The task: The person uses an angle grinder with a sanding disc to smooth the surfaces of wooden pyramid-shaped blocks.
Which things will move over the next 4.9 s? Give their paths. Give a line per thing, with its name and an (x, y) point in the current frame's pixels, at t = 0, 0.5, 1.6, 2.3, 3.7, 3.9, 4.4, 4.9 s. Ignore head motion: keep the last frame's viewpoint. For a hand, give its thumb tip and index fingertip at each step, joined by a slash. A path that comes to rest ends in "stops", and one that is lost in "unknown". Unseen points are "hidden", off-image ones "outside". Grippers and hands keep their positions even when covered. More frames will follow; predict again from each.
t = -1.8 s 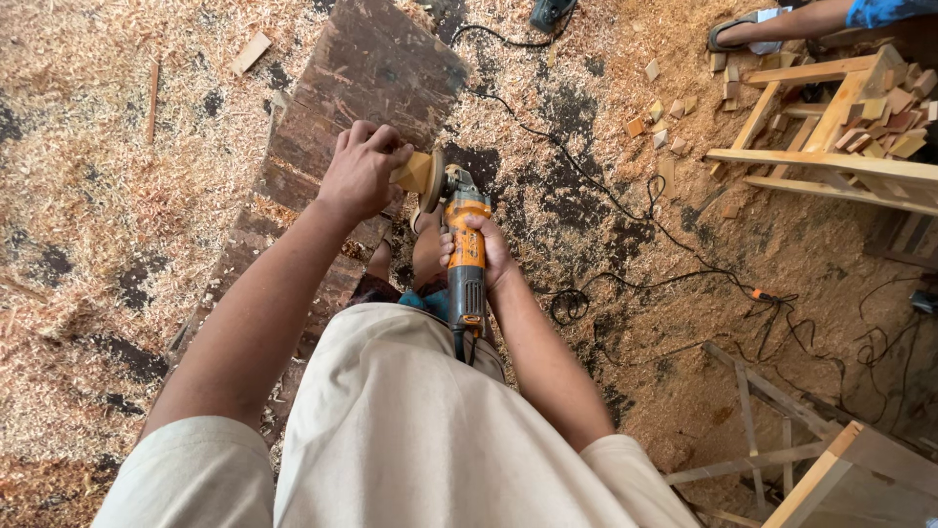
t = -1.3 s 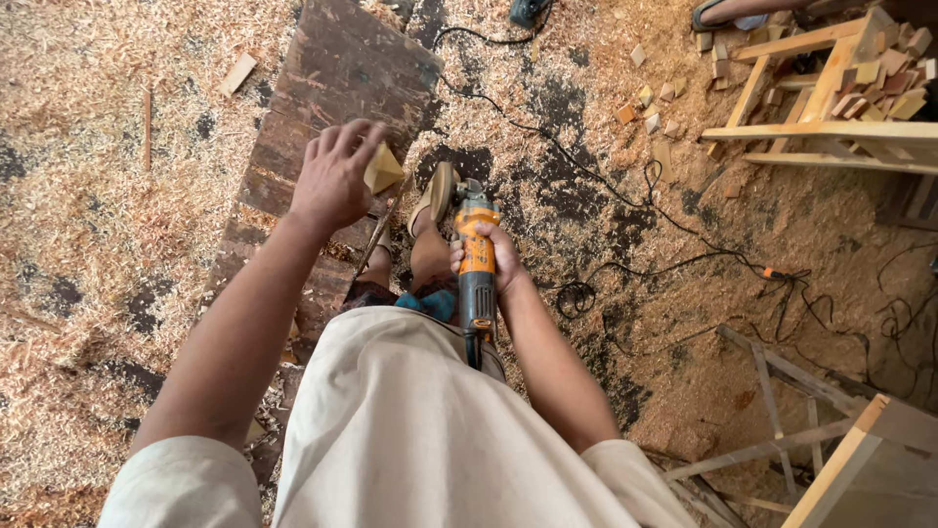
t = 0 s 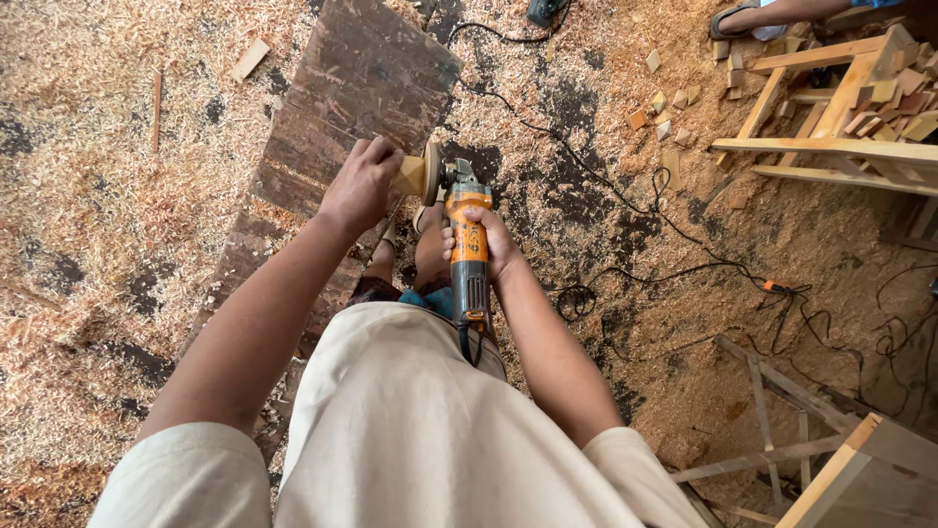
orange and grey angle grinder: (467, 230) (478, 242) (480, 212) (474, 211) (462, 209) (466, 209) (458, 208) (495, 220)
pale wooden pyramid block: (412, 175) (409, 176) (406, 167) (405, 167) (398, 167) (398, 167) (394, 166) (386, 175)
left hand: (394, 195)/(401, 154) (398, 193)/(400, 152) (397, 193)/(391, 146) (396, 192)/(391, 146) (390, 193)/(387, 146) (390, 193)/(386, 147) (390, 193)/(384, 147) (404, 201)/(355, 157)
right hand: (467, 214)/(447, 219) (471, 230)/(458, 227) (461, 226)/(466, 220) (456, 226)/(461, 217) (443, 226)/(448, 218) (448, 224)/(453, 217) (441, 226)/(447, 216) (475, 227)/(482, 221)

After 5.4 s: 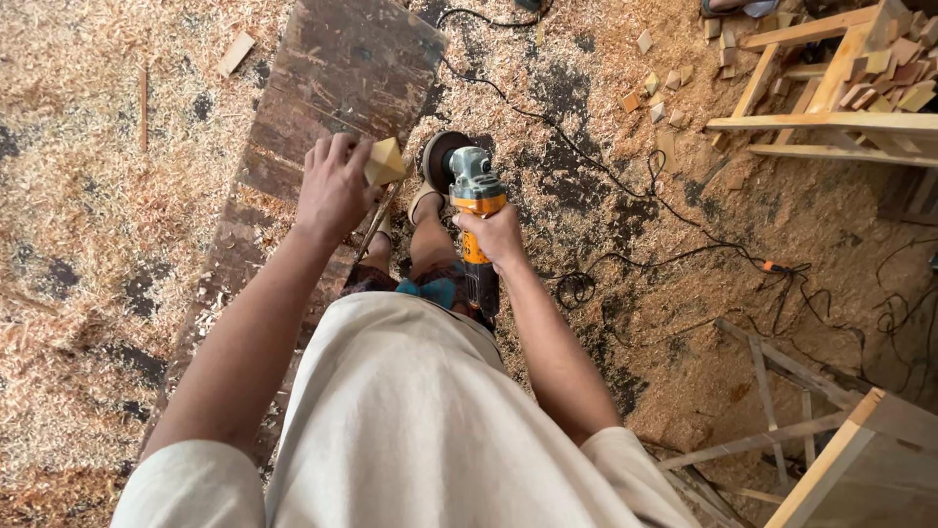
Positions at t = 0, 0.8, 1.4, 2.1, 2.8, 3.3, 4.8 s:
orange and grey angle grinder: (478, 210) (469, 199) (464, 201) (455, 199) (475, 202) (493, 216) (460, 195)
left hand: (378, 192)/(368, 140) (379, 187)/(371, 142) (379, 189)/(372, 143) (379, 187)/(372, 143) (378, 189)/(370, 144) (367, 173)/(386, 131) (377, 186)/(363, 137)
right hand: (459, 221)/(462, 210) (449, 213)/(453, 204) (446, 216)/(451, 208) (438, 215)/(443, 207) (455, 212)/(463, 204) (472, 225)/(477, 216) (441, 213)/(444, 203)

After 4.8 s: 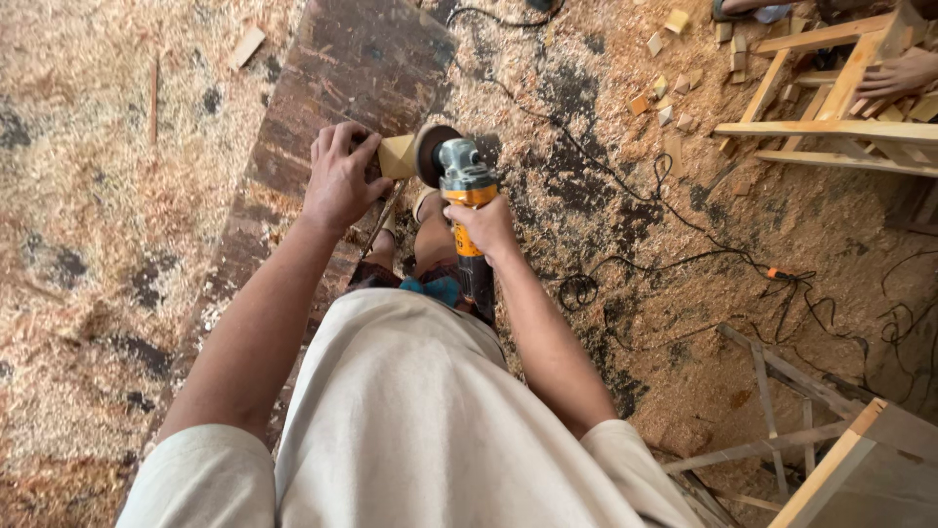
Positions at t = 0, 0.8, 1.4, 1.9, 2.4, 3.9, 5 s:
orange and grey angle grinder: (469, 198) (512, 204) (452, 259) (367, 300) (427, 282) (437, 256) (436, 255)
pale wooden pyramid block: (397, 155) (381, 166) (268, 346) (194, 515) (195, 497) stops
yellowish wooden pyramid block: hidden (274, 308) (274, 308) (274, 308) (274, 308) (378, 176) (379, 184)
left hand: (387, 188)/(374, 140) (398, 186)/(368, 158) (291, 335)/(281, 312) (199, 491)/(217, 501) (277, 402)/(216, 405) (373, 204)/(385, 164) (371, 205)/(386, 176)
right hand: (449, 215)/(453, 205) (492, 210)/(494, 198) (440, 275)/(437, 258) (360, 319)/(358, 299) (415, 296)/(412, 277) (441, 239)/(414, 242) (436, 237)/(413, 236)

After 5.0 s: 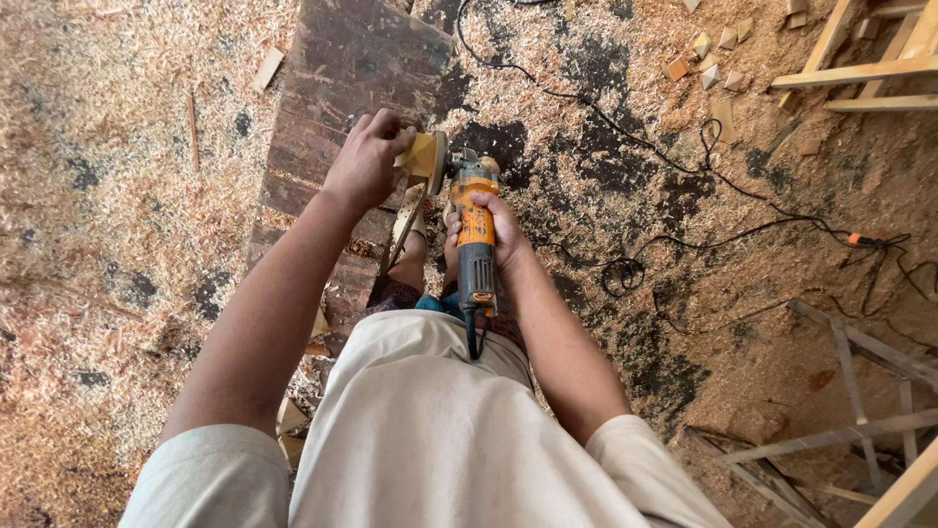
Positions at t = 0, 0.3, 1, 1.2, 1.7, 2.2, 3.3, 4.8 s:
orange and grey angle grinder: (475, 216) (492, 224) (482, 223) (471, 226) (468, 224) (465, 227) (508, 231) (469, 226)
yellowish wooden pyramid block: (418, 154) (403, 155) (403, 162) (407, 162) (412, 164) (416, 165) (395, 153) (414, 176)
left hand: (404, 170)/(415, 139) (385, 168)/(413, 127) (397, 179)/(402, 139) (398, 177)/(405, 139) (397, 175)/(406, 144) (395, 174)/(405, 142) (412, 182)/(368, 126) (397, 197)/(398, 154)
right hand: (472, 197)/(451, 199) (495, 206)/(472, 205) (483, 211)/(461, 213) (471, 211)/(448, 212) (470, 207)/(446, 215) (465, 212)/(441, 218) (511, 214)/(489, 217) (467, 207)/(446, 209)

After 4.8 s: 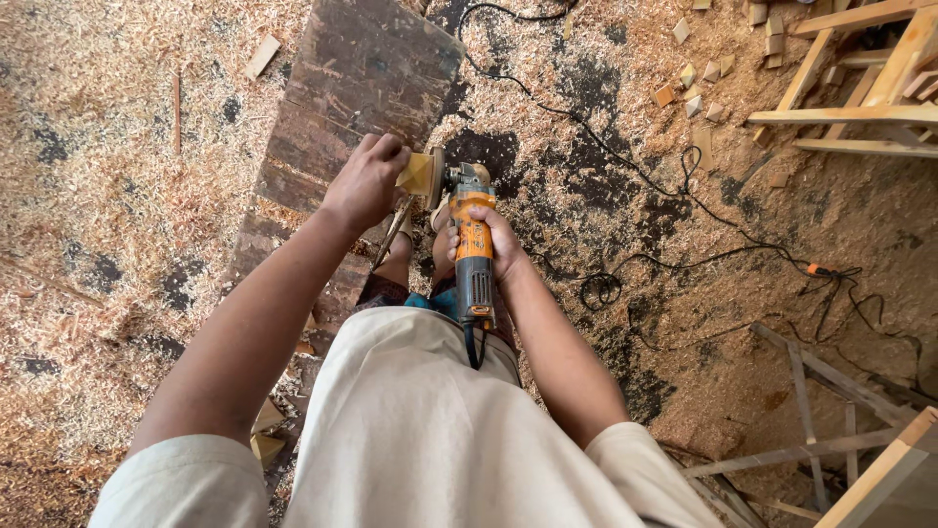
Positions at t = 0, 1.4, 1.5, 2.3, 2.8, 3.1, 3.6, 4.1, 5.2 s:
orange and grey angle grinder: (472, 229) (500, 237) (492, 235) (468, 235) (470, 232) (469, 231) (498, 222) (465, 209) (459, 205)
yellowish wooden pyramid block: (415, 173) (399, 155) (408, 164) (407, 169) (408, 175) (407, 175) (397, 166) (396, 161) (390, 161)
left hand: (403, 195)/(407, 152) (405, 187)/(378, 142) (396, 183)/(393, 142) (396, 188)/(400, 147) (393, 191)/(400, 154) (393, 188)/(400, 154) (390, 196)/(378, 141) stops
right hand: (472, 210)/(449, 210) (501, 222)/(479, 223) (493, 219)/(472, 218) (468, 218)/(447, 218) (468, 214)/(447, 214) (465, 212)/(446, 210) (486, 235)/(482, 219) (448, 228)/(453, 219) (442, 224)/(449, 216)

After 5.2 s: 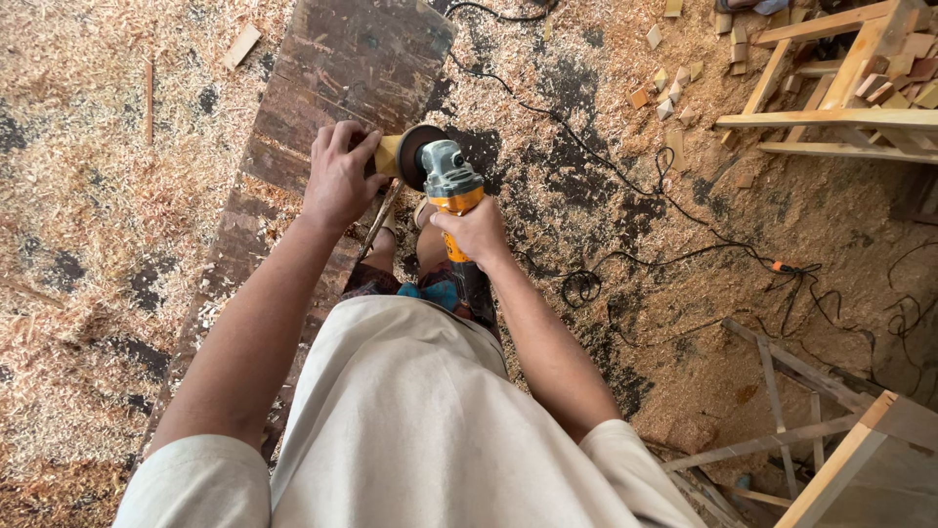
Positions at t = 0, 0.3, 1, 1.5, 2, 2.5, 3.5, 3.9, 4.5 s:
orange and grey angle grinder: (454, 199) (453, 200) (460, 196) (495, 209) (511, 213) (488, 203) (465, 194) (462, 194) (500, 202)
left hand: (385, 182)/(377, 136) (385, 182)/(379, 135) (386, 183)/(377, 136) (385, 185)/(374, 136) (376, 168)/(403, 127) (385, 179)/(365, 131) (390, 187)/(379, 143) (390, 188)/(378, 145) (380, 190)/(365, 134)
right hand: (438, 217)/(444, 210) (435, 216)/(441, 211) (441, 214)/(447, 207) (473, 214)/(480, 205) (490, 220)/(498, 213) (469, 216)/(470, 206) (447, 211)/(451, 203) (445, 212)/(449, 205) (480, 210)/(485, 202)

